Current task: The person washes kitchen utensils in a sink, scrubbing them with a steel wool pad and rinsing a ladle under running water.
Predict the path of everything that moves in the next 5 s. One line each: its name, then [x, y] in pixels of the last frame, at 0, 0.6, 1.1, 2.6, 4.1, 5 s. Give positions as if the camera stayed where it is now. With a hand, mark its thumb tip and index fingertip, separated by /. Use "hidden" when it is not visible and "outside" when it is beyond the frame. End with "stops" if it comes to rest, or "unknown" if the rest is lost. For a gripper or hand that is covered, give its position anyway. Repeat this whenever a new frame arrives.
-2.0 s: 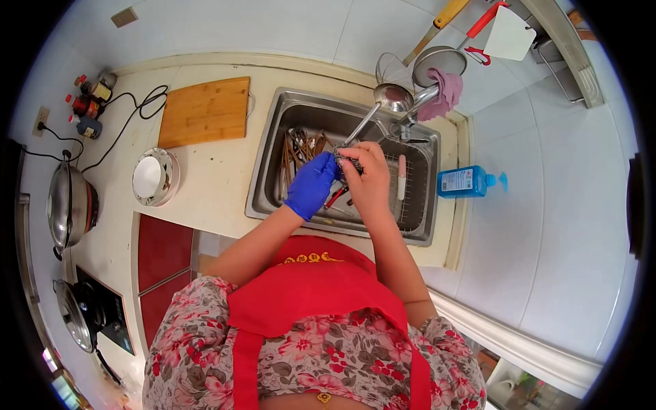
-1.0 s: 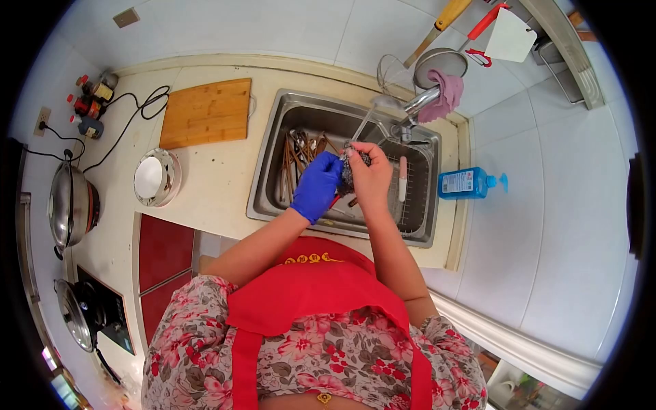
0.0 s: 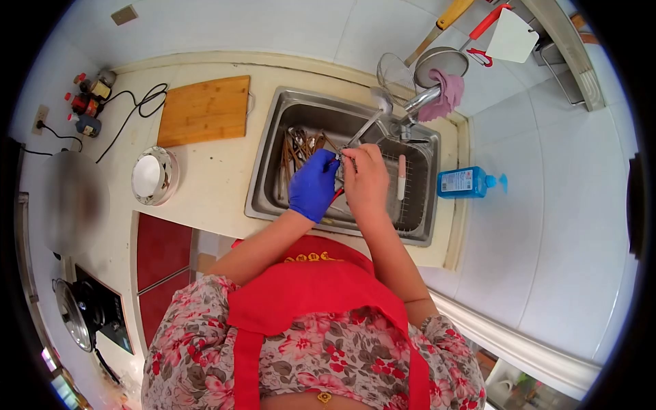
steel ladle with red handle: [361, 132] [358, 135] [360, 139] [357, 139] [354, 141] [347, 137]
steel wool pad: [341, 172] [344, 174] [340, 176] [343, 177] [344, 176] [352, 183]

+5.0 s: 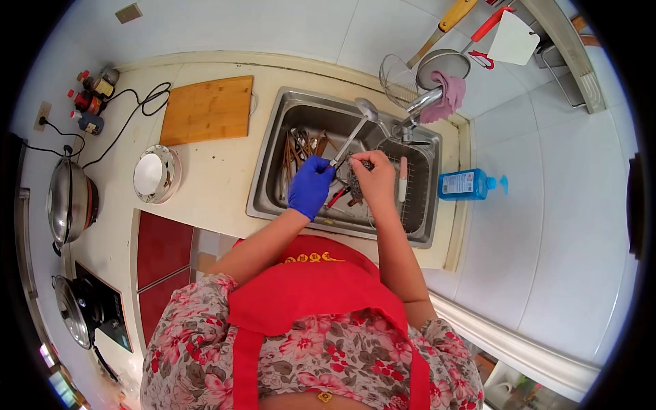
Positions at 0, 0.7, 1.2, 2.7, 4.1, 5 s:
steel ladle with red handle: [352, 137] [365, 148] stops
steel wool pad: [356, 182] [347, 191] [357, 186] [355, 188] [348, 192] [345, 192]
right hand: [355, 162]/[358, 160] [346, 168]/[343, 168] [354, 169]/[354, 162] [345, 170]/[353, 167] [343, 165]/[344, 166] [341, 167]/[341, 168]

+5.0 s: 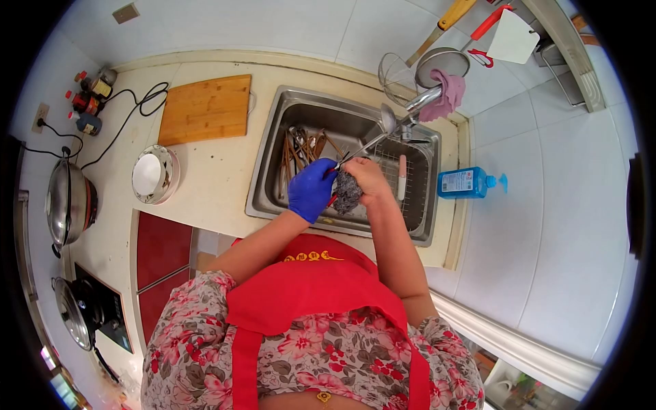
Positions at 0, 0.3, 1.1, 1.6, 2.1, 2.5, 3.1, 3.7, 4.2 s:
steel ladle with red handle: [365, 148] [357, 136] [355, 157] [359, 149] [367, 143] [366, 144] [371, 144] [371, 138] [354, 124]
steel wool pad: [346, 191] [355, 186] [363, 159] [369, 160] [347, 176] [351, 180] [352, 183] [348, 173] [350, 173]
left hand: [332, 172]/[333, 166] [336, 167]/[334, 163] [337, 178]/[336, 173] [338, 176]/[337, 173] [335, 173]/[337, 168] [336, 179]/[332, 176] [340, 173]/[337, 170] [337, 168]/[338, 160] [330, 152]/[333, 147]
right hand: [342, 166]/[342, 166] [358, 160]/[358, 158] [366, 142]/[362, 138] [382, 138]/[378, 134] [344, 166]/[347, 157] [354, 157]/[348, 150] [352, 161]/[352, 155] [345, 164]/[349, 159] [354, 168]/[356, 162]

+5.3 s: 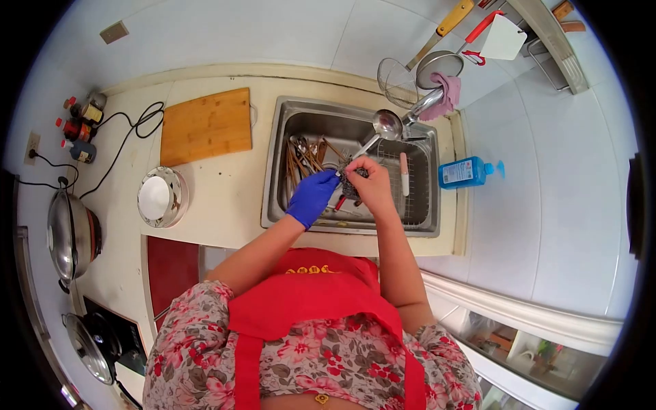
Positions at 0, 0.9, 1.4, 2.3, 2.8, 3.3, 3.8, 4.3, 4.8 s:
steel ladle with red handle: [364, 149] [358, 143] [383, 157] [374, 174] [374, 173] [363, 171] [364, 163] stops
steel wool pad: [353, 182] [365, 189] [376, 190] [377, 187] [375, 192] [400, 176] [383, 180] [383, 183] [388, 174]
left hand: [334, 178]/[335, 172] [335, 172]/[335, 166] [361, 184]/[362, 183] [369, 184]/[375, 203] [369, 178]/[375, 190] [368, 169]/[362, 178] [362, 167]/[366, 173] [369, 165]/[367, 174] [373, 166]/[379, 177]
right hand: [348, 173]/[348, 170] [359, 174]/[360, 172] [374, 162]/[371, 162] [374, 160]/[369, 163] [369, 167]/[362, 171] [398, 171]/[399, 158] [385, 164]/[384, 159] [381, 166]/[382, 161] [379, 178]/[384, 165]

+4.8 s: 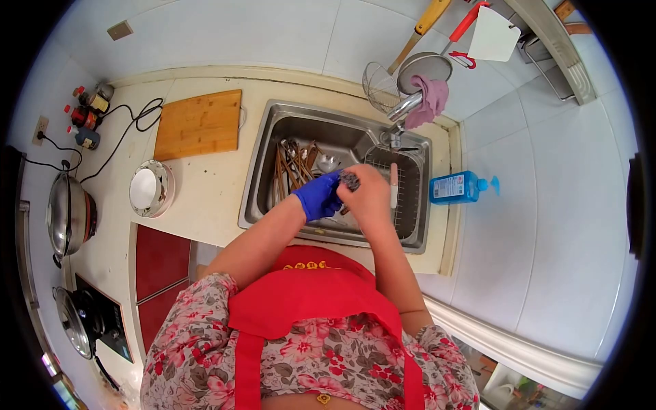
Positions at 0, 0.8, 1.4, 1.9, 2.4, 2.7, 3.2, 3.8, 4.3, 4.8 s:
steel ladle with red handle: [330, 169] [352, 165] [346, 178] [346, 177] [352, 175] [359, 175] [360, 186] [336, 188] [335, 179] [332, 172]
steel wool pad: [351, 182] [378, 172] [373, 193] [373, 192] [380, 190] [385, 184] [391, 188] [373, 188] [356, 184] [348, 182]
left hand: [342, 174]/[347, 185] [359, 168]/[362, 163] [362, 181]/[363, 183] [361, 181]/[360, 181] [355, 175]/[358, 170] [368, 177]/[370, 169] [374, 183]/[376, 171] [353, 183]/[359, 168] [342, 181]/[350, 159] [336, 175]/[339, 163]
right hand: [341, 185]/[348, 173] [385, 159]/[387, 143] [366, 172]/[363, 168] [362, 173]/[361, 166] [396, 170]/[388, 160] [396, 174]/[397, 160] [391, 177]/[392, 167] [377, 171]/[377, 165] [358, 167]/[363, 161] [361, 156]/[359, 154]

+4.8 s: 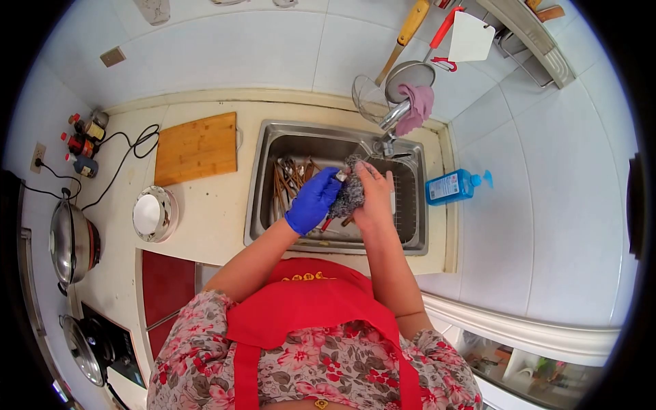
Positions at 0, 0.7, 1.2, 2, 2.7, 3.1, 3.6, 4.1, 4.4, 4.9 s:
steel ladle with red handle: [333, 182] [334, 184] [305, 191] [321, 188] [340, 177] [342, 178] [343, 177] [340, 190] [337, 196] [343, 185]
steel wool pad: [350, 191] [349, 196] [356, 200] [364, 198] [361, 195] [361, 193] [356, 192] [362, 188] [356, 192] [356, 198]
left hand: [338, 185]/[339, 173] [338, 185]/[340, 174] [347, 189]/[348, 176] [349, 187]/[352, 174] [349, 175]/[356, 165] [348, 175]/[354, 165] [348, 175]/[351, 164] [346, 179]/[352, 169] [347, 171]/[352, 161] [350, 177]/[352, 165]
right hand: [359, 165]/[357, 163] [354, 174]/[354, 168] [353, 180]/[355, 174] [377, 169]/[374, 167] [370, 175]/[370, 168] [364, 176]/[365, 169] [359, 178]/[363, 174] [356, 178]/[363, 172] [353, 182]/[358, 175] [361, 173]/[362, 172]

